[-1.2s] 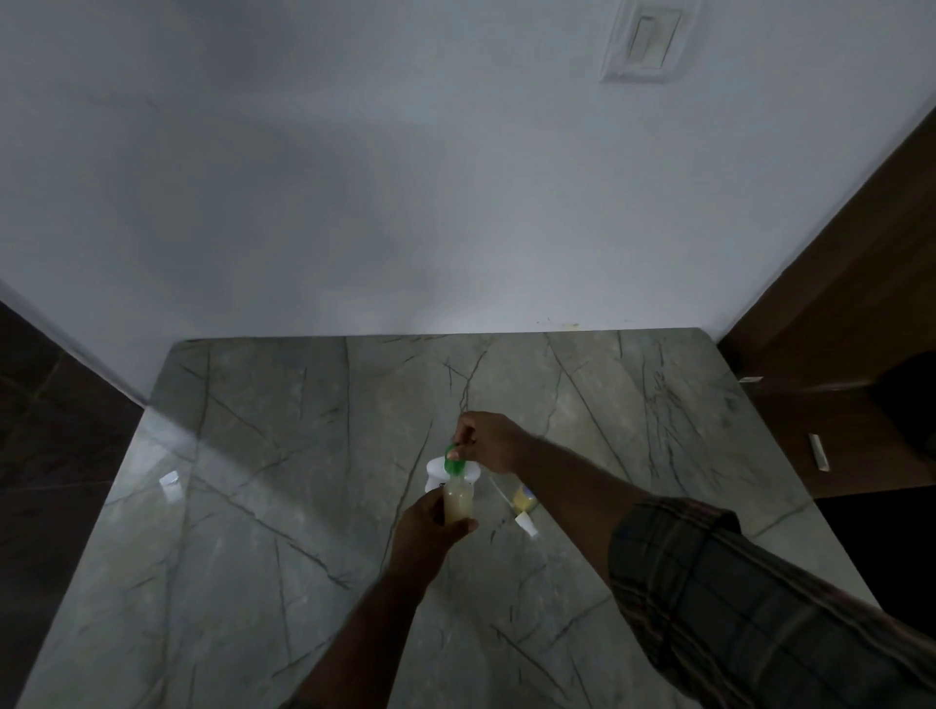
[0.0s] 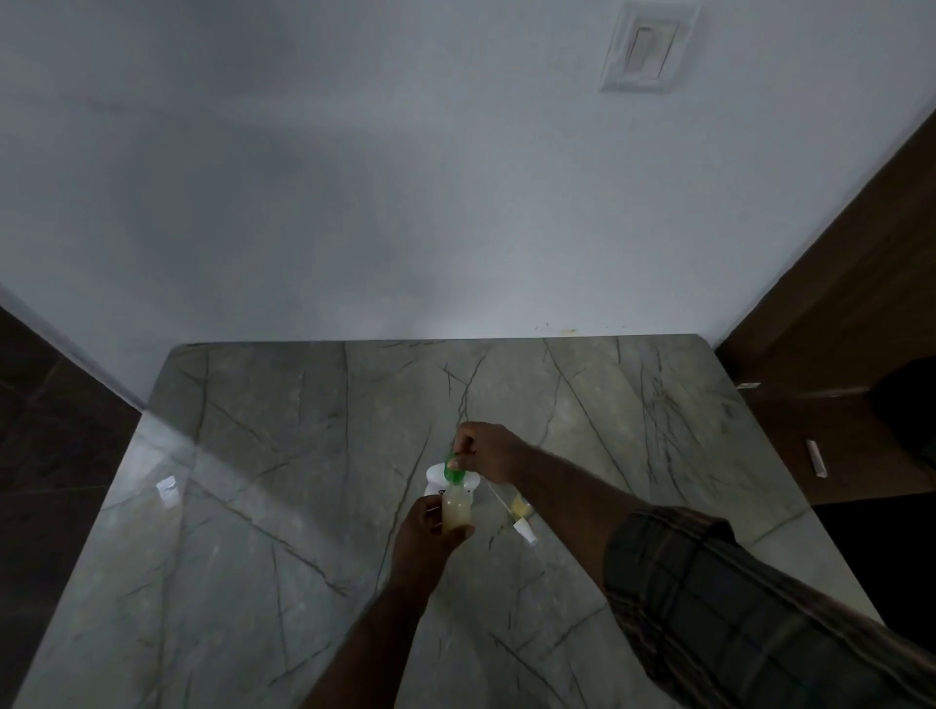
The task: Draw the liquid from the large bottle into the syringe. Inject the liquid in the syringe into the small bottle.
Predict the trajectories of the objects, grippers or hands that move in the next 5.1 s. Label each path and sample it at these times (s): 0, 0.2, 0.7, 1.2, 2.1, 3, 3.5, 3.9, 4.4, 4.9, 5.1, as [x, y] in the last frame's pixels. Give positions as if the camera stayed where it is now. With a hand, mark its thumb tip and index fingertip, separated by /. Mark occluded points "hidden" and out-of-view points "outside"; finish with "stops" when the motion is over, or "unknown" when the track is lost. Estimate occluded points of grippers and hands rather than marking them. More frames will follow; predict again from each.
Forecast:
small clear bottle of yellow liquid: [456, 507] [454, 508] [453, 508] [450, 504] [456, 519] [468, 531] [475, 531] [474, 530] [475, 534] [479, 538] [483, 542]
white spray cap with dip tube: [525, 531] [525, 531] [525, 531] [525, 531] [541, 563] [529, 468] [510, 479] [488, 491] [485, 497] [490, 504] [494, 510]
left hand: [476, 529]/[449, 500] [473, 531]/[449, 501] [473, 528]/[449, 500] [469, 526]/[447, 500] [473, 542]/[452, 510] [487, 553]/[466, 519] [492, 551]/[477, 518] [489, 548]/[474, 513] [491, 549]/[484, 514] [498, 554]/[483, 521] [499, 562]/[481, 523]
right hand: [454, 466]/[463, 455] [452, 465]/[461, 452] [451, 465]/[461, 454] [568, 488]/[567, 496] [529, 565]/[525, 544] [526, 480]/[526, 482] [509, 485]/[517, 488] [487, 500]/[483, 487] [469, 515]/[483, 480] [481, 525]/[485, 492] [485, 517]/[500, 506]

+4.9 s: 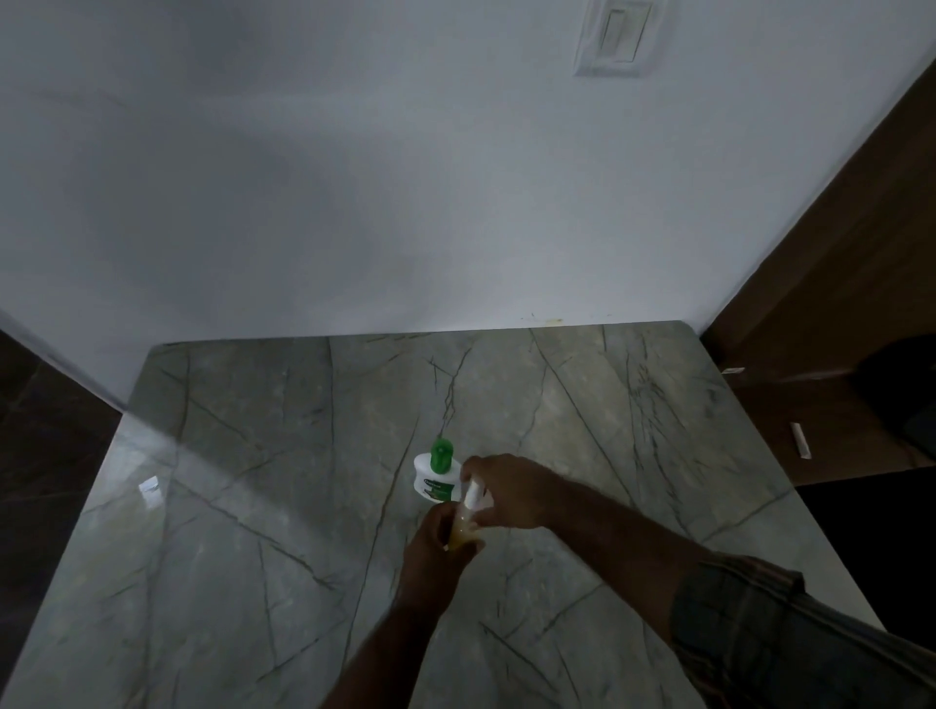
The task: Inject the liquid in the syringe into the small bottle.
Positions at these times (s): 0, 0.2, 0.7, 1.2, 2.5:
small clear bottle of yellow liquid: [465, 528] [469, 532] [475, 539] [482, 539] [547, 499]
white spray cap with dip tube: [475, 494] [479, 500] [489, 504] [489, 507] [557, 484]
left hand: [484, 543]/[469, 512] [485, 552]/[467, 513] [492, 556]/[478, 517] [496, 563]/[481, 544] [453, 576]/[449, 549]
right hand: [466, 514]/[469, 482] [469, 507]/[485, 495] [467, 515]/[499, 503] [463, 547]/[487, 524] [543, 503]/[546, 488]

